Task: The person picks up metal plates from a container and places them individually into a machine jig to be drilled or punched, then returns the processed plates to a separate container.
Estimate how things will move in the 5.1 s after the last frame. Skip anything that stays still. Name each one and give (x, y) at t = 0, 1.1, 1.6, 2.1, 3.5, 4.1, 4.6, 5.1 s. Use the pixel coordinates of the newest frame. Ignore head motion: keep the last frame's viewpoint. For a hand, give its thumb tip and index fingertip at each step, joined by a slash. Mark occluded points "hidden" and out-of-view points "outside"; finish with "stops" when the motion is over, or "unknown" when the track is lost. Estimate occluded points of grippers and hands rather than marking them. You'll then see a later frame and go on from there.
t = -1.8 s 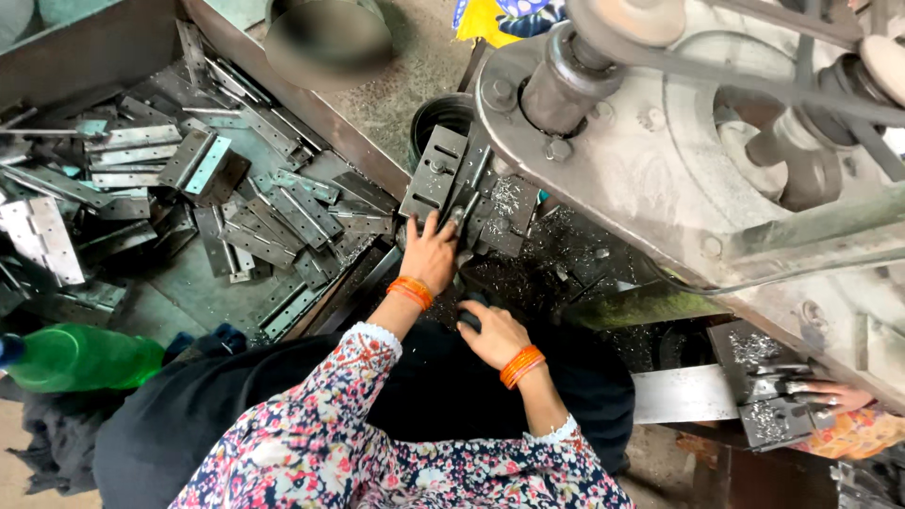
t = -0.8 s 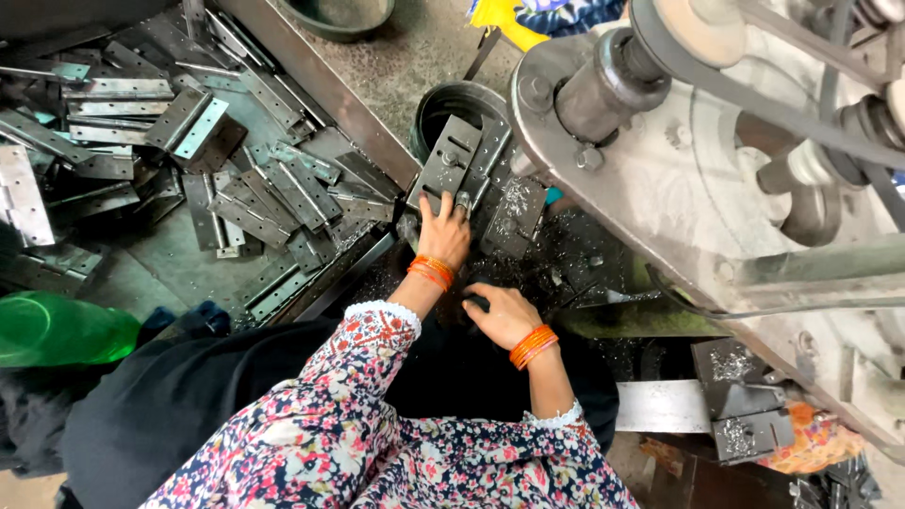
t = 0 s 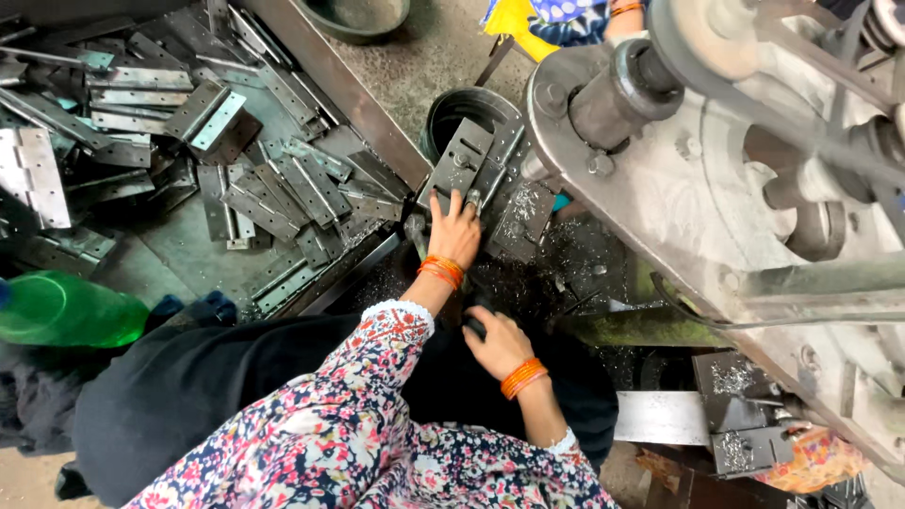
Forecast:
steel butt hinge: (502, 167) (500, 180) (500, 171) (507, 163) (457, 238) (468, 207) (483, 205) (487, 189)
bent metal lever with black grip: (472, 317) (466, 323) (456, 337) (451, 346) (493, 335) (493, 335) (468, 321) (477, 313)
left hand: (473, 229)/(470, 218) (472, 234)/(473, 217) (476, 220)/(476, 208) (484, 203)/(482, 191) (416, 241)/(419, 225) (457, 265)/(464, 233) (456, 238)/(464, 226) (462, 222)/(466, 209)
right hand: (467, 335)/(470, 317) (462, 347)/(466, 322) (450, 363)/(456, 337) (442, 369)/(445, 344) (487, 261)/(498, 247) (478, 265)/(476, 237) (450, 357)/(459, 315) (459, 347)/(462, 317)

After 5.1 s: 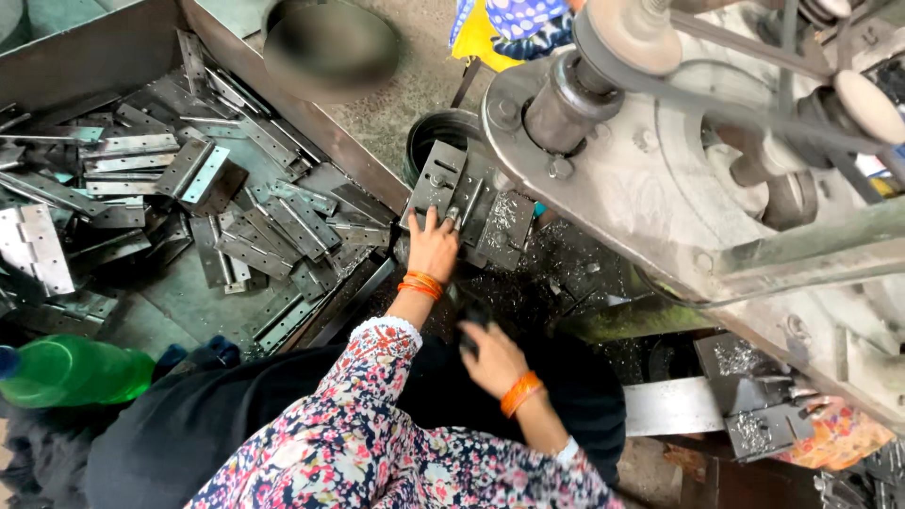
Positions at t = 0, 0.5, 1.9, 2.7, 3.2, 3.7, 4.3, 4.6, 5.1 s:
steel butt hinge: (259, 245) (259, 245) (259, 245) (261, 244) (404, 214) (426, 217) (473, 201) (473, 197) (474, 193)
bent metal lever with black grip: (471, 322) (471, 323) (453, 331) (459, 325) (468, 322) (471, 327) (472, 326) (471, 315) (468, 310)
left hand: (452, 238)/(453, 226) (461, 227)/(459, 221) (329, 258)/(302, 248) (271, 256)/(223, 266) (425, 254)/(428, 229) (449, 275)/(471, 257) (438, 278)/(460, 252) (440, 259)/(446, 252) (451, 258)/(453, 242)
right hand: (462, 357)/(461, 329) (464, 353)/(467, 324) (467, 349)/(467, 319) (467, 348)/(466, 321) (463, 346)/(462, 319) (463, 347)/(462, 320) (464, 349)/(463, 319) (466, 336)/(467, 306) (466, 330)/(466, 305)

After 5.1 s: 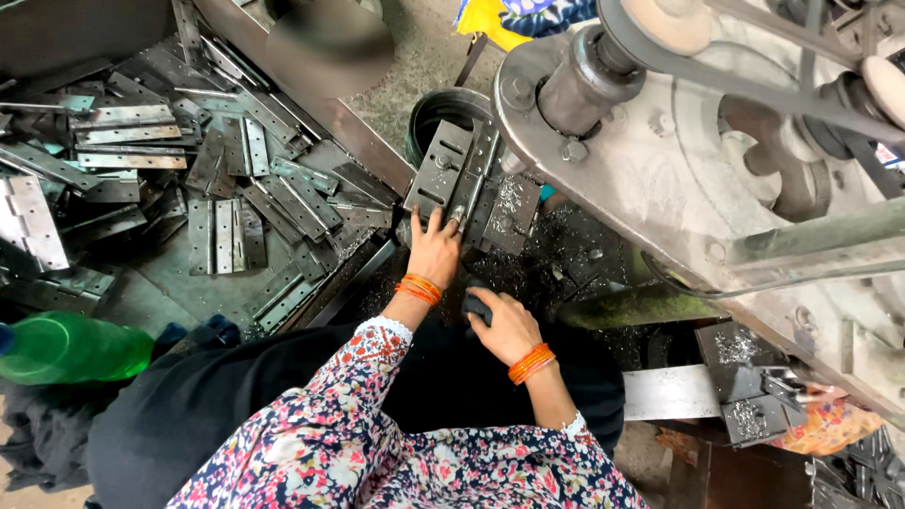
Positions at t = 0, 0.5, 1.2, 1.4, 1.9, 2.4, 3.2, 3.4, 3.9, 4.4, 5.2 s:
steel butt hinge: (479, 177) (480, 174) (468, 209) (466, 205) (470, 203) (471, 193) (476, 185) (480, 175) (483, 171) (491, 164) (459, 221)
bent metal lever with black grip: (475, 297) (472, 300) (473, 299) (471, 299) (472, 300) (457, 339) (465, 329) (477, 306) (472, 319) (455, 345) (468, 316)
left hand: (455, 244)/(457, 227) (455, 237)/(455, 230) (446, 250)/(450, 234) (449, 243)/(447, 237) (454, 237)/(456, 224) (453, 235)/(454, 222) (457, 230)/(455, 217) (464, 224)/(461, 217) (464, 216)/(465, 201) (468, 200)/(469, 187) (442, 258)/(442, 246)
right hand: (470, 317)/(470, 291) (468, 318)/(466, 291) (468, 317)/(467, 291) (467, 317)/(466, 291) (467, 319)/(465, 292) (454, 375)/(455, 336) (462, 366)/(460, 330) (476, 335)/(473, 311) (470, 356)/(468, 320) (452, 379)/(449, 344) (461, 341)/(463, 307)

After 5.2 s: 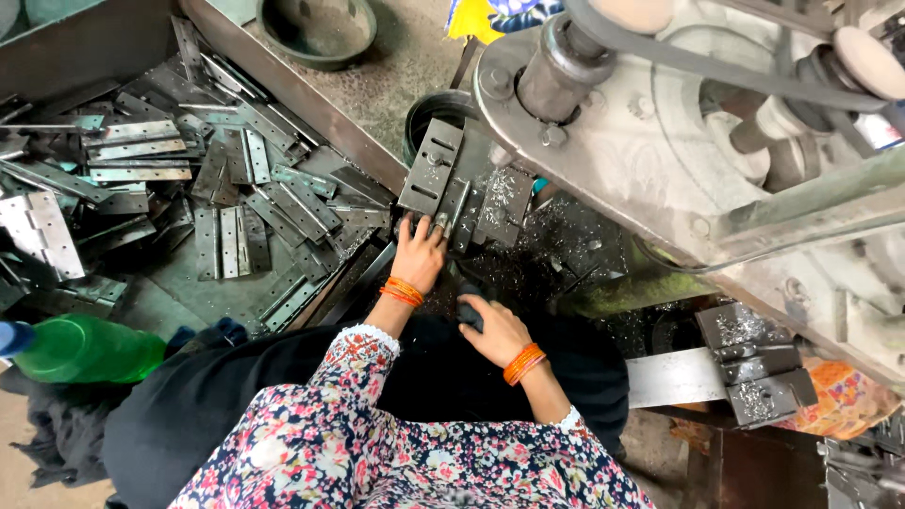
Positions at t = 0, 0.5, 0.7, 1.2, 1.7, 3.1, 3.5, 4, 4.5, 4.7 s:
steel butt hinge: (455, 212) (471, 221) (491, 212) (465, 208) (469, 190) (468, 174) (472, 161) (473, 150) hidden hidden
bent metal lever with black grip: (468, 304) (481, 306) (481, 306) (481, 306) (461, 321) (463, 324) (454, 333) (471, 300) (471, 319) (466, 310)
left hand: (441, 250)/(440, 238) (432, 224)/(433, 212) (451, 202)/(443, 190) (456, 247)/(455, 225) (450, 228)/(450, 217) (453, 217)/(450, 211) (459, 205)/(457, 201) (459, 199)/(456, 190) (431, 212)/(428, 182) (357, 240)/(341, 219)
right hand: (462, 329)/(463, 296) (505, 240)/(517, 220) (528, 218)/(536, 210) (469, 259)/(465, 232) (458, 357)/(463, 311) (461, 356)/(458, 321) (456, 364)/(450, 330) (472, 333)/(466, 300) (471, 356)/(466, 320) (470, 338)/(467, 307)

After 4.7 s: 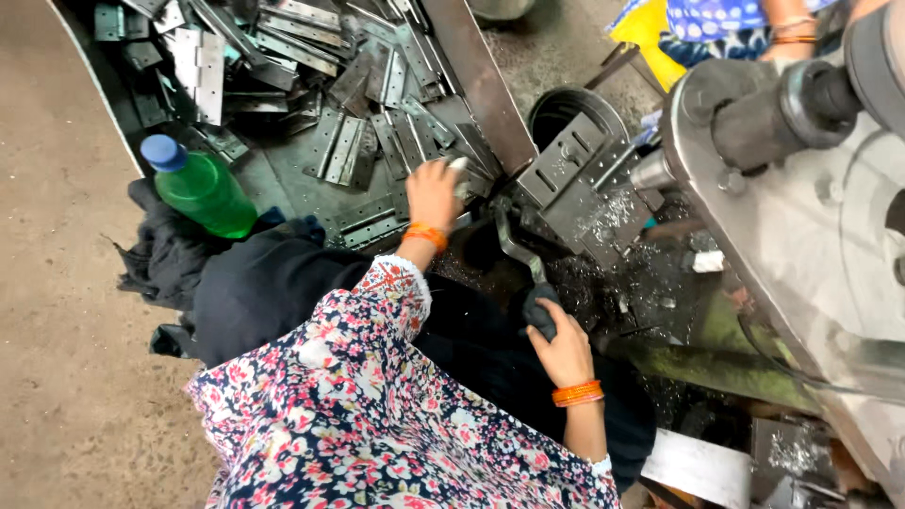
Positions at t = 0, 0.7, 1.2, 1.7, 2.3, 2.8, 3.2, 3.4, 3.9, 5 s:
steel butt hinge: (369, 228) (383, 196) (400, 143) (609, 164) (615, 168) (617, 161) (620, 158) (624, 163) (605, 174) (623, 151)
bent metal lever with black grip: (540, 303) (543, 301) (548, 298) (546, 297) (545, 287) (536, 292) (517, 308) (527, 305) (517, 310) (512, 305)
left hand: (463, 187)/(459, 161) (385, 191)/(380, 169) (391, 150)/(390, 118) (561, 188)/(583, 158) (557, 221)/(557, 213) (556, 220)/(559, 207) (559, 221)/(562, 209) (562, 221)/(567, 205) (560, 213)/(567, 197) (584, 195)/(583, 185)
right hand: (530, 330)/(541, 300) (530, 324)/(539, 298) (530, 321)/(538, 295) (527, 322)/(536, 294) (522, 305)/(552, 297) (519, 314)/(547, 297) (504, 324)/(537, 303) (512, 322)/(546, 301) (499, 327)/(534, 303) (494, 327)/(531, 297)

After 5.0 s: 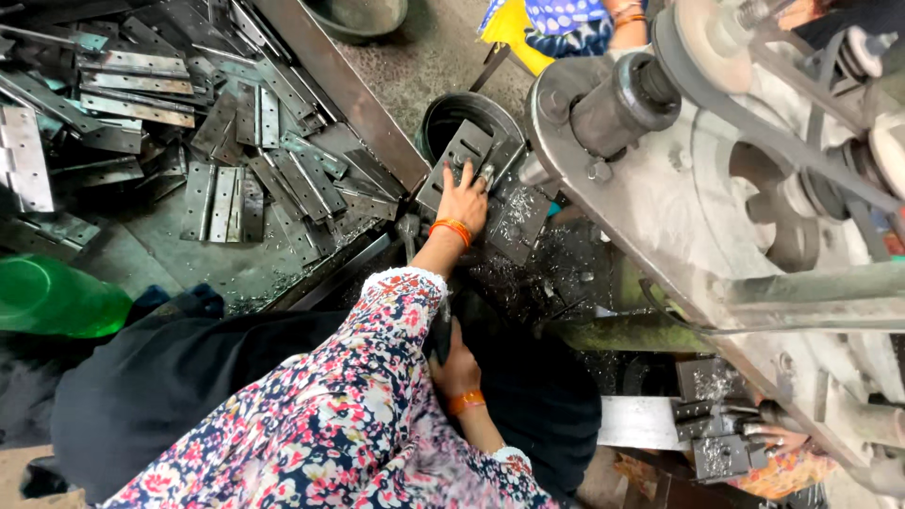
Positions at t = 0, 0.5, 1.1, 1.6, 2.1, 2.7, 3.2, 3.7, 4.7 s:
steel butt hinge: (502, 160) (482, 206) (474, 244) (515, 220) (479, 220) (482, 203) (488, 184) (495, 169) (497, 165)
bent metal lever with black grip: (441, 325) (463, 309) (474, 329) (474, 329) (474, 329) (443, 325) (446, 320) (457, 304) (438, 336)
left hand: (482, 205)/(479, 195) (456, 250)/(457, 234) (453, 238)/(456, 220) (463, 208)/(457, 190) (455, 256)/(460, 235) (455, 243)/(459, 228) (465, 219)/(464, 211) (478, 209)/(476, 201) (470, 207)/(473, 189)
right hand: (431, 350)/(459, 311) (451, 328)/(474, 292) (484, 284)/(499, 263) (537, 247)/(549, 237) (472, 271)/(495, 228) (430, 352)/(463, 308) (433, 351)/(462, 304) (449, 332)/(469, 292) (432, 357)/(444, 318)

